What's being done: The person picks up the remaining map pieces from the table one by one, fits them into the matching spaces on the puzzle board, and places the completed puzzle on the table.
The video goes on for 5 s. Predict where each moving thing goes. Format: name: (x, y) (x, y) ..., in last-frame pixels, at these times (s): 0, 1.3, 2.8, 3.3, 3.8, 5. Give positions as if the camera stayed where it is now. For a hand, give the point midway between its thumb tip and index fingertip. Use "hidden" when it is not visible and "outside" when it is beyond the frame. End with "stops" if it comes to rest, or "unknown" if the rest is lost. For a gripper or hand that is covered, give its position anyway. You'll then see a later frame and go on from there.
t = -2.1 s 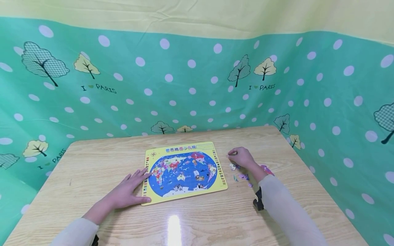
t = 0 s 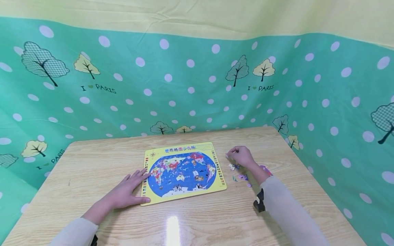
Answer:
tiny pink-purple map piece: (227, 156) (223, 157) (217, 158) (214, 159) (212, 160) (210, 161)
right hand: (227, 155) (223, 156) (216, 158) (213, 159) (212, 160) (209, 162)

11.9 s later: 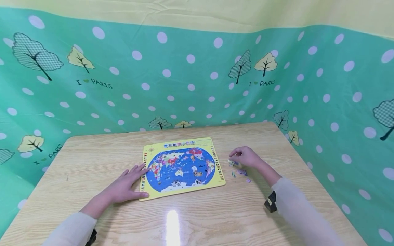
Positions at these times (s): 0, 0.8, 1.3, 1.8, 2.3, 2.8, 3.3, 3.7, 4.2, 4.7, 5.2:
small green map piece: (233, 174) (233, 174) (234, 174) (233, 174) (231, 175) (230, 175) (229, 171) (224, 167) (219, 164) (213, 161) (207, 161)
right hand: (229, 159) (233, 172) (232, 177) (232, 177) (231, 178) (231, 178) (229, 173) (224, 169) (218, 165) (211, 164) (206, 163)

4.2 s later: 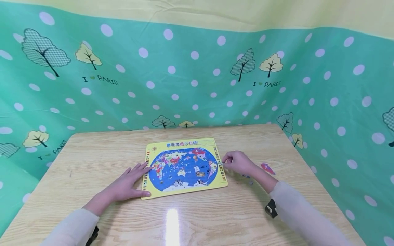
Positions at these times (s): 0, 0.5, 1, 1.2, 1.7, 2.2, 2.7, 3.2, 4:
small green map piece: (222, 165) (216, 162) (210, 161) (207, 160) (204, 160) stops
right hand: (221, 166) (214, 164) (209, 163) (207, 162) (204, 162) (203, 161) stops

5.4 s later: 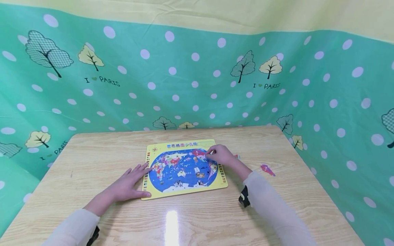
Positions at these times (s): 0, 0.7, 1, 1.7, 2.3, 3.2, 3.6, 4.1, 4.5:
right hand: (204, 157) (218, 157) (226, 159) (238, 166) (243, 175) (247, 178) (247, 178) (246, 176) (245, 172)

